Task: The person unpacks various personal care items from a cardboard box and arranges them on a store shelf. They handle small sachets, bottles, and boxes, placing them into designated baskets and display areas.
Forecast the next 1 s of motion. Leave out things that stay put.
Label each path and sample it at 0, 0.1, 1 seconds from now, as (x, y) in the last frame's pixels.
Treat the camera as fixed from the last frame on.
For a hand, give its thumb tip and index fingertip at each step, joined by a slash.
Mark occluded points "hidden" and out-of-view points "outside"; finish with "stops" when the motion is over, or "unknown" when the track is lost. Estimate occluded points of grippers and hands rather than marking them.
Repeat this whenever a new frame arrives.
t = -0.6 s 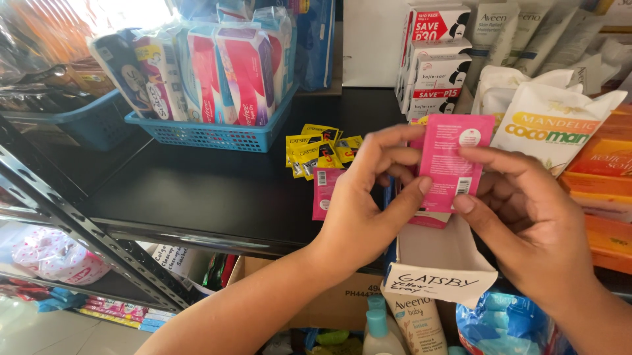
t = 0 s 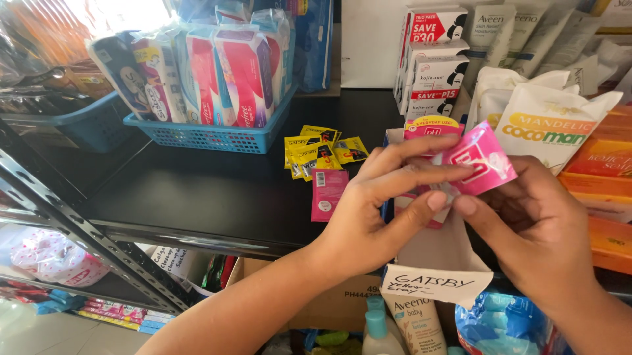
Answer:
pink pH Care sachet: (476, 164) (477, 160) (433, 159)
left hand: (440, 202)/(461, 182) (438, 201)/(456, 181) (405, 198)/(418, 149)
right hand: (469, 204)/(474, 170) (470, 199)/(477, 173) (453, 178)/(462, 143)

